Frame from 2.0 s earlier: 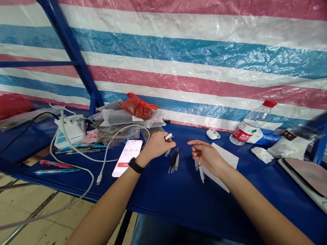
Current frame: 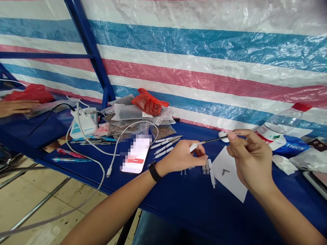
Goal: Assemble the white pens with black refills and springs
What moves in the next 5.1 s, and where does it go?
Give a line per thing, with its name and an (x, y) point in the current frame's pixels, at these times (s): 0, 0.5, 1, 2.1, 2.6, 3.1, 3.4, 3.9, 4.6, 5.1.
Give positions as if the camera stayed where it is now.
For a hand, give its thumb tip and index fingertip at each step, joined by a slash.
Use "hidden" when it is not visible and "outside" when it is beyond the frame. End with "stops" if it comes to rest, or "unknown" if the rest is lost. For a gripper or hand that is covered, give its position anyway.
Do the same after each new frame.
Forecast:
white pen barrel: (193, 147) (196, 149) (198, 153) (197, 147) (202, 152) (196, 145) (196, 144) (195, 143) (205, 156) (205, 157)
black pen refill: (214, 140) (212, 152) (216, 150) (206, 137) (211, 143) (202, 134) (202, 132) (201, 131) (215, 151) (215, 153)
left hand: (208, 159)/(203, 159) (204, 162)/(199, 161) (203, 163)/(197, 163) (207, 152)/(204, 155) (212, 155)/(210, 156) (209, 147)/(206, 150) (212, 148)/(206, 151) (209, 146)/(204, 149) (220, 156)/(211, 168) (218, 158)/(209, 168)
right hand: (230, 131)/(231, 137) (218, 149)/(220, 152) (225, 146)/(230, 149) (213, 155)/(207, 143) (209, 150)/(207, 136) (213, 142)/(209, 142) (215, 145)/(213, 147) (222, 140)/(223, 143) (234, 142)/(231, 144) (233, 142)/(232, 144)

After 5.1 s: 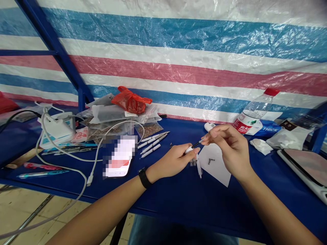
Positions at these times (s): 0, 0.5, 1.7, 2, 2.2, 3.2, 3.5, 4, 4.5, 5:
white pen barrel: (189, 150) (188, 149) (183, 141) (185, 142) (187, 142) (193, 144) (187, 139) (187, 130) (187, 132) (156, 129)
black pen refill: (196, 144) (196, 144) (188, 129) (194, 131) (200, 138) hidden hidden hidden hidden hidden
grey pen tip section: hidden hidden (195, 153) (216, 131) (222, 126) (201, 146) (196, 146) (197, 149) (191, 153) (175, 144)
left hand: (200, 149)/(193, 160) (199, 149)/(192, 160) (191, 139)/(182, 146) (192, 137)/(184, 150) (197, 143)/(186, 155) (194, 149)/(193, 150) (190, 150)/(191, 151) (185, 142)/(191, 141) (179, 152)/(186, 146) (149, 135)/(154, 130)
right hand: (209, 132)/(210, 134) (206, 135)/(208, 137) (181, 153)/(183, 152) (216, 128)/(221, 134) (224, 123)/(231, 128) (201, 132)/(214, 154) (197, 133)/(200, 145) (193, 135)/(206, 152) (188, 137)/(196, 158) (194, 131)/(194, 147)

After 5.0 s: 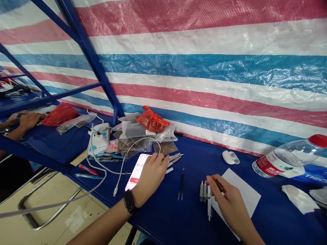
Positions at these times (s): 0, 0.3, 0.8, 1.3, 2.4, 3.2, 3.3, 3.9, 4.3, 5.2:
white pen barrel: (166, 173) (168, 173) (170, 172) (171, 177) (167, 173) (192, 204) (194, 208) (200, 216) (185, 197) (183, 188)
black pen refill: (182, 184) (182, 184) (182, 184) (182, 184) hidden (229, 190) (231, 191) (218, 204) (192, 184) (191, 176)
black pen refill: (180, 186) (180, 186) (180, 186) (180, 186) hidden (223, 202) (223, 202) (214, 207) (245, 199) (201, 186)
grey pen tip section: (186, 177) (179, 169) (181, 165) stops
left hand: (164, 162)/(168, 157) (166, 167)/(168, 164) (162, 173)/(166, 173) (166, 180)/(173, 181) (177, 176)/(173, 180) (203, 200)/(203, 216) (206, 204)/(208, 216) (211, 212)/(214, 226) (195, 191)/(195, 209) (193, 182)/(193, 194)
right hand: (206, 177)/(205, 188) (217, 175)/(215, 187) (219, 176)/(217, 187) (202, 187)/(200, 192) (214, 186)/(211, 187) (233, 193)/(230, 194) (233, 195)/(230, 195) (217, 203)/(216, 208) (241, 198)/(243, 198) (227, 198)/(225, 203)

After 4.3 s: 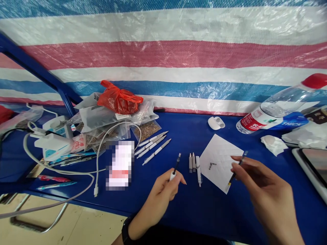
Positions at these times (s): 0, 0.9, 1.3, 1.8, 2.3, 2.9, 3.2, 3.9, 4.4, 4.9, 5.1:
white pen barrel: (173, 176) (170, 167) (179, 192) (191, 217) (189, 208) (172, 194) (168, 192) (178, 196) (181, 195) (178, 197) (176, 198)
black pen refill: (177, 163) (175, 154) (186, 177) (202, 192) (198, 188) (178, 176) (175, 175) (187, 181) (191, 183) stops
black pen refill: (237, 169) (192, 166) stops
grey pen tip section: (194, 163) (194, 163) (194, 163) (194, 163) (194, 163) (194, 163) (189, 160) (204, 170) (213, 171) (216, 172) (220, 181)
small metal spring: (214, 165) (215, 165) (220, 163) hidden (207, 189) (179, 173) (175, 172) (189, 177) (192, 179) (195, 183) (193, 185)
left hand: (181, 171)/(183, 186) (178, 161)/(181, 170) (187, 186)/(195, 200) (205, 220)/(213, 231) (202, 207)/(206, 215) (178, 189)/(183, 201) (177, 185)/(181, 199) (182, 193)/(184, 193) (186, 192)/(189, 195) (187, 194)/(191, 207) (186, 194)/(188, 207)
right hand: (230, 163)/(230, 162) (215, 164)/(213, 168) (218, 165)/(217, 161) (216, 183)/(217, 177) (203, 188)/(202, 177) (195, 160)/(195, 163) (192, 161)/(192, 165) (203, 168)/(206, 169) (211, 165)/(214, 172) (215, 168)/(216, 168) (213, 178)/(218, 178)

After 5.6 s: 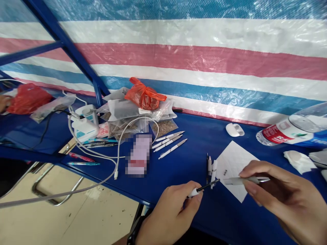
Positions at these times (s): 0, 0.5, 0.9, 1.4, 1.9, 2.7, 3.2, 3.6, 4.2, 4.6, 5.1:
white pen barrel: (193, 193) (197, 195) (202, 197) (206, 200) (203, 201) (207, 196) (171, 155) (168, 157) (163, 158) stops
white pen barrel: (214, 173) (214, 173) (214, 173) (214, 173) (214, 173) (214, 173) (214, 173) (214, 173) (211, 165) (204, 161) (215, 185)
black pen refill: (208, 186) (200, 193) hidden hidden hidden hidden hidden hidden hidden hidden hidden
black pen refill: (207, 167) (207, 167) (207, 167) (207, 167) (207, 167) (207, 167) (207, 167) (207, 167) (207, 161) (207, 157) (235, 184)
grey pen tip section: (242, 180) (210, 189) (210, 194) (218, 198) (214, 201) (215, 198) (183, 153) (181, 149) (177, 149) stops
left hand: (202, 190)/(205, 203) (199, 196)/(206, 202) (197, 201)/(201, 197) (209, 204)/(211, 204) (202, 204)/(206, 204) (199, 195)/(207, 190) (177, 153)/(179, 149) (187, 156)/(188, 155) (209, 166)/(203, 163) (200, 164)/(200, 167) (223, 198)/(226, 201)
right hand: (236, 181)/(239, 180) (208, 192)/(204, 187) (204, 189)/(208, 201) (213, 187)/(218, 202) (213, 185)/(221, 209) (219, 182)/(222, 206) (234, 187)/(230, 194) (231, 189)/(228, 201) (234, 189)/(230, 198) (234, 189)/(230, 199) (236, 180)/(227, 181)

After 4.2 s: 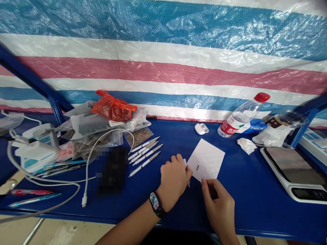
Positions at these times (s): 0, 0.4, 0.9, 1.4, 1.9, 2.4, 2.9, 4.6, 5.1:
white pen barrel: (185, 164) (178, 162) (184, 181) (185, 186) (184, 191) (175, 160) (172, 161) (173, 179) (191, 179)
black pen refill: (181, 162) (181, 157) (197, 175) (216, 174) (194, 182) (181, 151) (179, 153) (186, 178) (204, 177)
left hand: (183, 166)/(178, 164) (174, 165)/(175, 168) (189, 190)/(192, 192) (191, 193)/(185, 197) (191, 196)/(184, 201) (180, 159)/(175, 165) (178, 162)/(172, 168) (171, 178)/(168, 180) unknown
right hand: (202, 180)/(201, 190) (202, 180)/(201, 190) (194, 172)/(188, 174) (232, 165)/(233, 167) (201, 177)/(198, 170) (195, 167)/(197, 169) (195, 168)/(197, 169) (166, 163)/(163, 163) (173, 162)/(170, 162)

